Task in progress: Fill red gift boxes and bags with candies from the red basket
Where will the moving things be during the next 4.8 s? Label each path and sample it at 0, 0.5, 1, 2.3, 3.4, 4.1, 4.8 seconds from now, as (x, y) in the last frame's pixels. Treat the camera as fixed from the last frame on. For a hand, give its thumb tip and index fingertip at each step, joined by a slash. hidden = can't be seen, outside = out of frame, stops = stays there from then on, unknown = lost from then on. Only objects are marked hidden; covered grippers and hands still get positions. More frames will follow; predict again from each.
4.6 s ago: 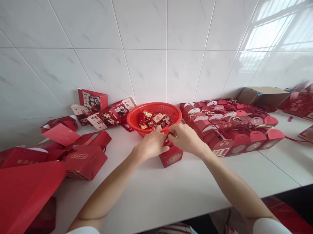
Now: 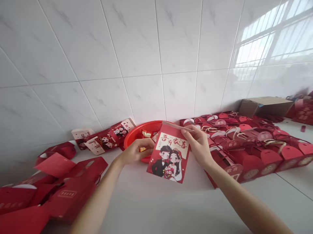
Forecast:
red gift bag with cartoon bride and groom: (169, 155) (158, 177) (160, 183) stops
left hand: (156, 151)/(157, 151) (156, 150)/(152, 157) (160, 162)/(144, 167) (159, 157)/(160, 152) (160, 136)/(161, 125) (163, 131)/(159, 130) (159, 128)/(160, 125)
right hand: (181, 129)/(180, 134) (165, 145)/(169, 156) (163, 156)/(165, 165) (163, 128)/(163, 132) (161, 132)/(162, 128) (161, 130)/(163, 129) (161, 127)/(163, 128)

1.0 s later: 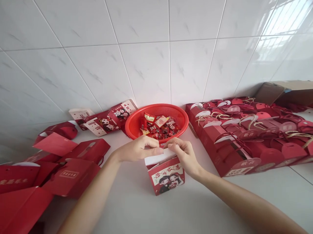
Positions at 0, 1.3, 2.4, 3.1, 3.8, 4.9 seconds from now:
handful of wrapped candies: hidden hidden (167, 115) (168, 115) (170, 116) (175, 113)
left hand: (165, 151)/(147, 154) (162, 142)/(163, 137) (164, 121)/(166, 109) (167, 115)/(163, 114) (163, 112)/(164, 109) (154, 127)/(158, 126)
right hand: (168, 144)/(171, 153) (168, 112)/(168, 116) (166, 117)/(166, 112) (166, 114)/(168, 113) (166, 111)/(168, 112) (174, 107)/(175, 109)

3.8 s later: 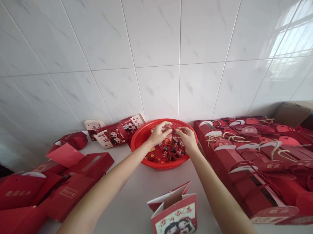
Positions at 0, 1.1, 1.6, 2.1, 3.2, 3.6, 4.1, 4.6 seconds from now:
handful of wrapped candies: (178, 135) (183, 132) (182, 134) (181, 133) (179, 130) (178, 128) (180, 130) (182, 130)
left hand: (171, 130)/(172, 126) (161, 144)/(165, 143) (166, 150)/(168, 143) (172, 144)/(169, 140) (180, 125)/(179, 128) (178, 124)/(176, 126) (173, 121)/(173, 126) (165, 142)/(164, 140)
right hand: (174, 129)/(176, 130) (183, 126)/(184, 127) (180, 128)/(185, 128) (179, 126)/(182, 128) (174, 129)/(176, 128) (176, 127)/(177, 127) (179, 126)/(181, 127) (183, 125)/(184, 127)

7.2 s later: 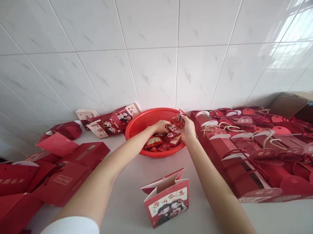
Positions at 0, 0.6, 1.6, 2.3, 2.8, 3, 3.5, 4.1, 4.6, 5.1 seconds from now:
handful of wrapped candies: (179, 120) (180, 120) (179, 119) (180, 118) (180, 117) (180, 117) (180, 119) (181, 117) (180, 116) (195, 139)
left hand: (167, 133)/(171, 130) (170, 130)/(171, 128) (166, 119)/(168, 112) (172, 126)/(175, 126) (170, 142)/(175, 134) (162, 129)/(168, 123) (171, 137)/(176, 136) (173, 131)/(173, 135) (167, 121)/(166, 114) (158, 202)/(163, 197)
right hand: (180, 115)/(182, 116) (181, 115)/(184, 115) (181, 115)/(183, 116) (182, 115)/(186, 115) (184, 115)/(186, 115) (184, 114)/(186, 115) (183, 115)/(185, 115) (181, 111)/(184, 112) (181, 107)/(185, 105) (185, 147)/(193, 140)

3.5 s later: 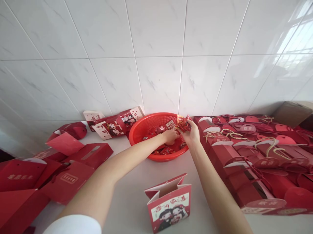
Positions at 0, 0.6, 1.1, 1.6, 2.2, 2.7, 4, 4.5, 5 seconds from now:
red gift bag with cartoon bride and groom: (169, 206) (169, 206) (169, 206) (172, 203) (168, 177) (168, 178) (169, 178) (167, 173) (178, 180)
handful of wrapped candies: (183, 124) (185, 122) (185, 122) (200, 145) (162, 152) (164, 152) hidden hidden hidden
left hand: (174, 141)/(178, 141) (176, 136)/(175, 139) (172, 126)/(171, 120) (163, 204)/(167, 200) (155, 177)/(163, 170) (154, 180)/(166, 164) (159, 178)/(169, 156) (156, 154)/(162, 149) (171, 167)/(173, 166)
right hand: (186, 120)/(188, 121) (185, 116)/(188, 117) (186, 114)/(189, 112) (191, 152)/(198, 146) (163, 162)/(161, 160) (162, 162)/(161, 159) (156, 149)/(157, 151) (173, 164)/(171, 147) (191, 168)/(192, 166)

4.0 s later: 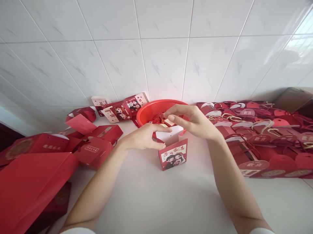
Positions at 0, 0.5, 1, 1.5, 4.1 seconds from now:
red gift bag with cartoon bride and groom: (173, 152) (171, 147) (180, 154) (180, 156) hidden
left hand: (166, 146)/(174, 131) (165, 126)/(169, 124) (176, 138)/(177, 139) (175, 141)/(179, 134) (170, 127)/(172, 126)
right hand: (167, 117)/(166, 121) (180, 132)/(177, 121) (193, 138)/(193, 139) (192, 140)/(193, 147) (199, 196)/(192, 183)

